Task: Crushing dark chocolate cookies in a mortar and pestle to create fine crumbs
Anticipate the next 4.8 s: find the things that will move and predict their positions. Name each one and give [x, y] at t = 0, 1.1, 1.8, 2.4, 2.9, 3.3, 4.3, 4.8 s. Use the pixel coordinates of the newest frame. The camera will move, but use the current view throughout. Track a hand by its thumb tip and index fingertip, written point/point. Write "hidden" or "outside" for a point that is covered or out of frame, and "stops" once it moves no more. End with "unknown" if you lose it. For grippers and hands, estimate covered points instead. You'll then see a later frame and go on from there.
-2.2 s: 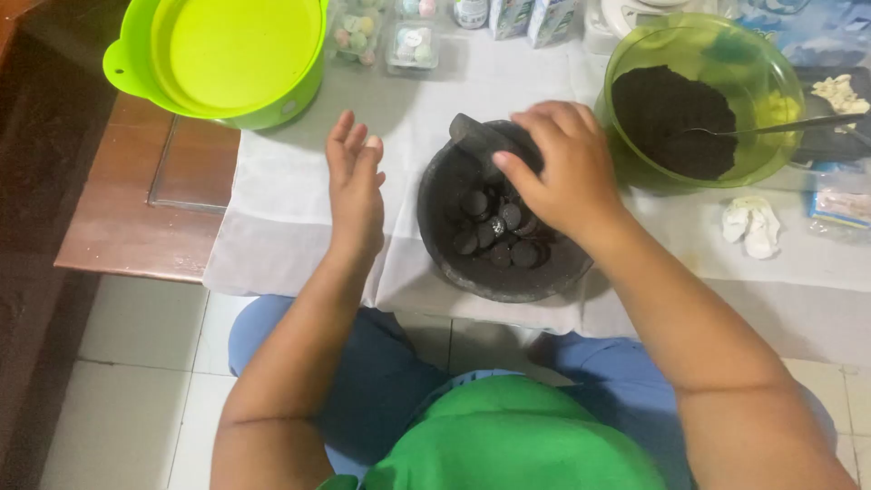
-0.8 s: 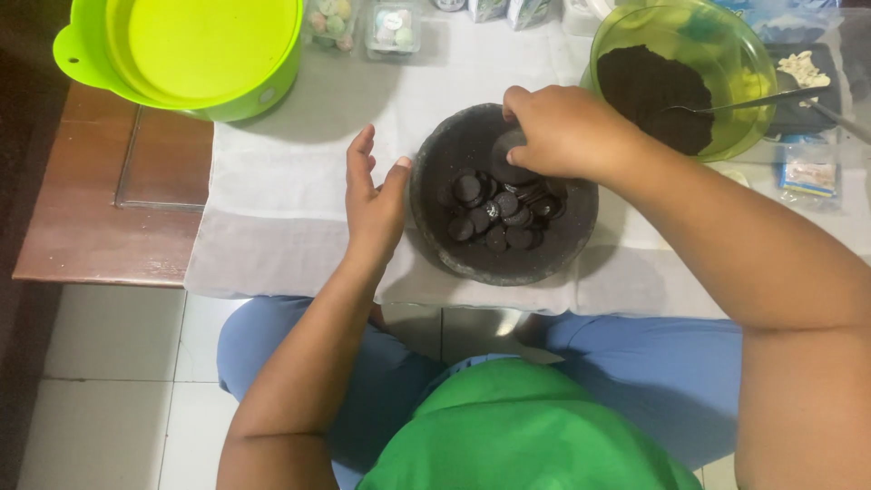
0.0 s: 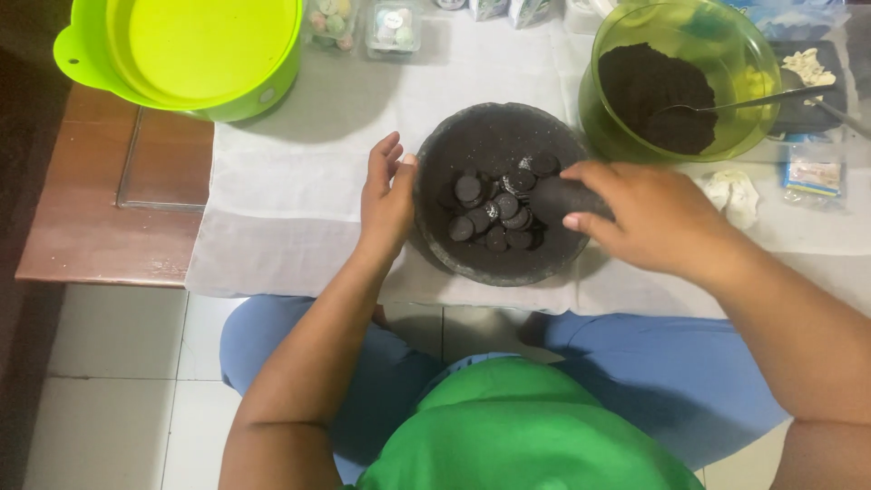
dark stone pestle: [569, 200] [507, 199] [467, 211] [452, 211] [444, 197] [448, 212] [493, 222] [471, 220]
left hand: [411, 160]/[397, 134] [405, 162]/[394, 135] [396, 164]/[388, 134] [370, 169]/[382, 135] [363, 169]/[372, 135] [360, 172]/[370, 137] [353, 166]/[380, 134] [354, 167]/[376, 135]
right hand: [577, 224]/[574, 179] [507, 218]/[505, 178] [470, 218]/[469, 187] [443, 235]/[436, 197] [438, 198]/[447, 184] [448, 226]/[448, 193] [493, 230]/[495, 204] [471, 229]/[479, 198]

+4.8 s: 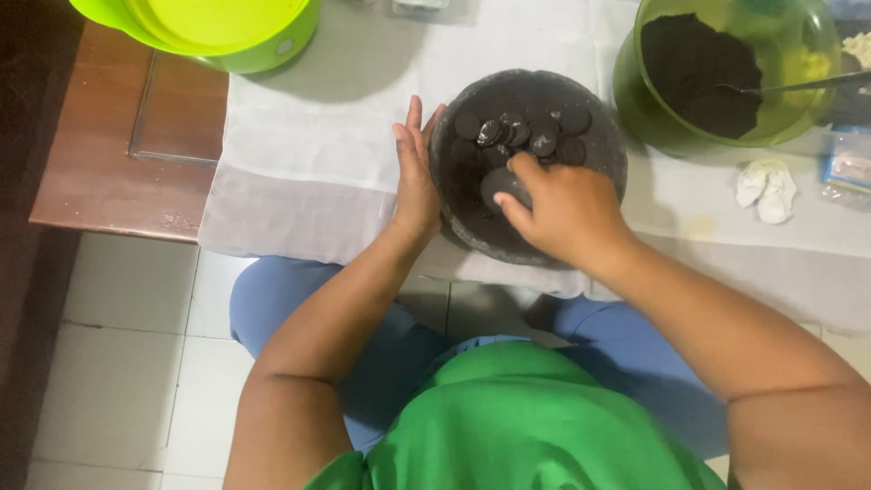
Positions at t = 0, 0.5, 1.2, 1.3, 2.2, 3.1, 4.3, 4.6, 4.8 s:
dark stone pestle: [509, 192] [489, 166] [500, 199] [502, 198] [569, 194] [559, 175] [496, 186] [498, 158] [481, 173]
right hand: [508, 202]/[518, 170] [487, 169]/[489, 150] [503, 211]/[496, 180] [506, 215]/[504, 177] [569, 203]/[569, 179] [561, 178]/[563, 153] [494, 203]/[502, 171] [501, 156]/[504, 136] [483, 174]/[478, 148]

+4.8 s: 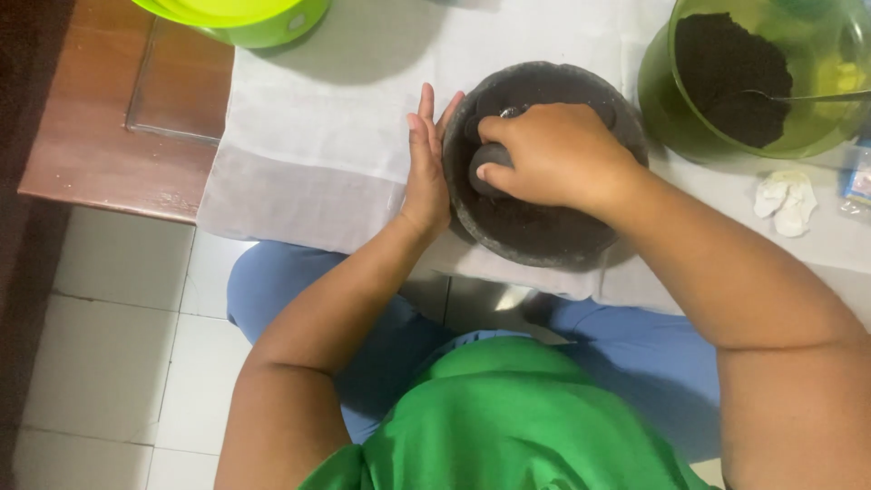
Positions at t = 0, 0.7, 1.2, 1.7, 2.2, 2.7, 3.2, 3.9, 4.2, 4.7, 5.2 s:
dark stone pestle: [493, 166] [512, 175] [502, 201] [532, 203] [613, 131] [590, 156] [564, 178] [519, 106] [506, 134] [493, 147] [501, 121]
left hand: [405, 118]/[424, 85] [408, 117]/[432, 81] [406, 115]/[429, 83] [405, 114]/[422, 84] [403, 115]/[424, 84] [403, 112]/[424, 82] [406, 113]/[432, 80] [410, 108]/[451, 83] stops
right hand: [494, 167]/[490, 140] [508, 179]/[522, 149] [502, 215]/[511, 180] [532, 220]/[538, 187] [615, 135]/[622, 111] [584, 153]/[590, 137] [565, 184]/[589, 161] [509, 110]/[516, 86] [502, 141]/[512, 112] [489, 166]/[501, 126] [498, 125]/[511, 102]

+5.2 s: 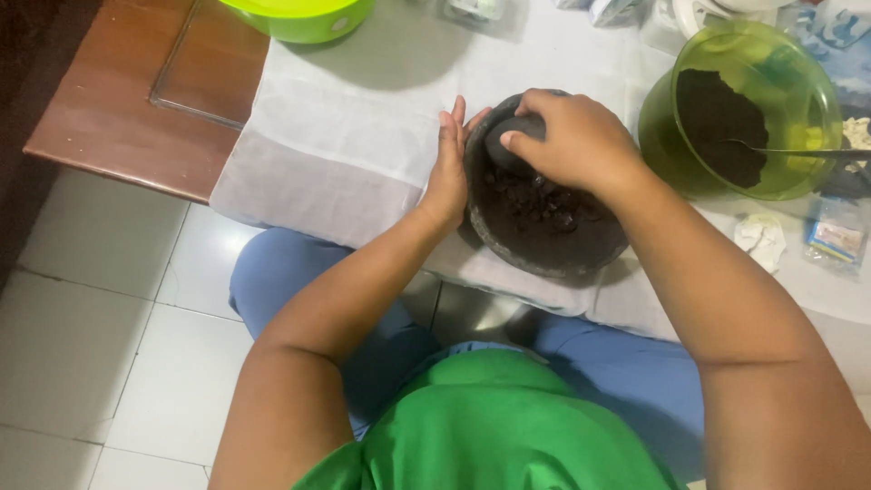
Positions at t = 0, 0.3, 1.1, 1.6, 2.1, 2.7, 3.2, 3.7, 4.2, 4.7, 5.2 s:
dark stone pestle: [516, 137] [503, 165] [510, 171] [521, 143] [509, 185] [545, 181] [544, 164] [520, 140] [510, 165] [500, 186] [550, 219]
right hand: [514, 141]/[526, 121] [499, 187]/[518, 148] [510, 180]/[530, 154] [522, 142]/[534, 121] [511, 203]/[526, 166] [543, 186]/[555, 165] [549, 162]/[558, 145] [521, 144]/[534, 124] [514, 177]/[530, 154] [501, 194]/[515, 173] [550, 232]/[563, 199]

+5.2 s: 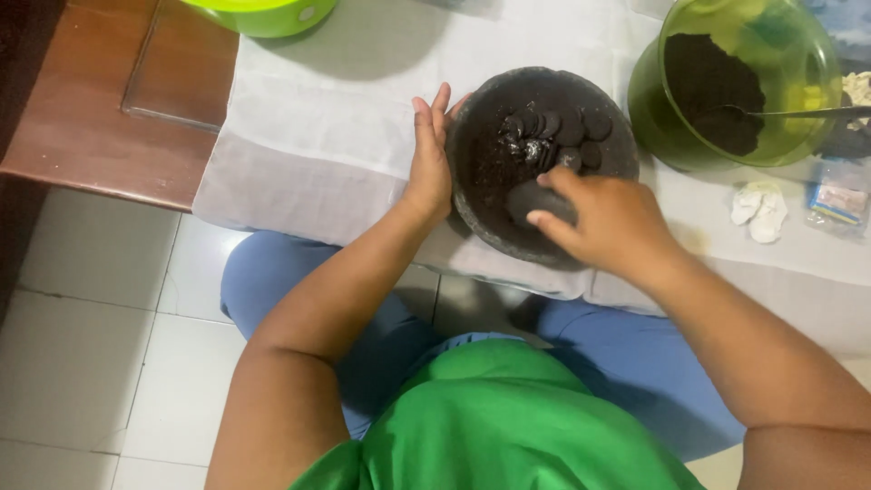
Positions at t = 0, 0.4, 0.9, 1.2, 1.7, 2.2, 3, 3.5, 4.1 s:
dark stone pestle: [540, 204] [529, 169] [515, 125] [505, 155] [518, 173] [545, 163] [568, 148] [550, 158] [523, 166]
left hand: [412, 106]/[451, 84] [413, 105]/[448, 82] [414, 107]/[448, 85] [411, 106]/[444, 82] [413, 107]/[445, 85] [404, 102]/[433, 82] [410, 107]/[441, 86] stops
right hand: [541, 218]/[553, 182] [535, 168]/[542, 151] [520, 123]/[529, 100] [506, 152]/[513, 139] [519, 178]/[532, 149] [548, 170]/[551, 142] [567, 144]/[577, 124] [549, 161]/[560, 138] [524, 181]/[545, 149]

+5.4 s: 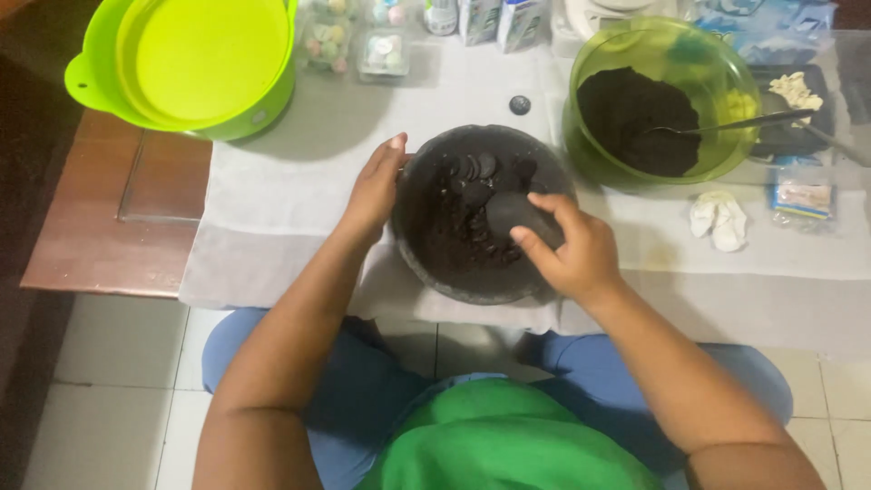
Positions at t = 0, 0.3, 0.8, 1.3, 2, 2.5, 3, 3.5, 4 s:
dark stone pestle: [524, 219] [505, 247] [518, 243] [521, 232] [540, 201] [508, 229] [510, 229] [506, 215] [481, 198]
small round dark chocolate cookie: [520, 105] [520, 105] [514, 112] [516, 96] [480, 219] [480, 219] [480, 219] [480, 219] hidden
left hand: [393, 138]/[401, 132] [474, 104]/[466, 94] [501, 126]/[504, 102] [509, 124]/[501, 101] [448, 189]/[438, 134] [360, 146]/[377, 136] [340, 147]/[381, 147] [340, 146]/[376, 132] [359, 154]/[386, 128]
right hand: [520, 233]/[532, 197] [501, 265]/[511, 226] [509, 264]/[516, 225] [513, 251]/[524, 210] [544, 204]/[551, 181] [496, 247]/[511, 207] [506, 247]/[518, 211] [508, 234]/[513, 198] [479, 205]/[487, 186]

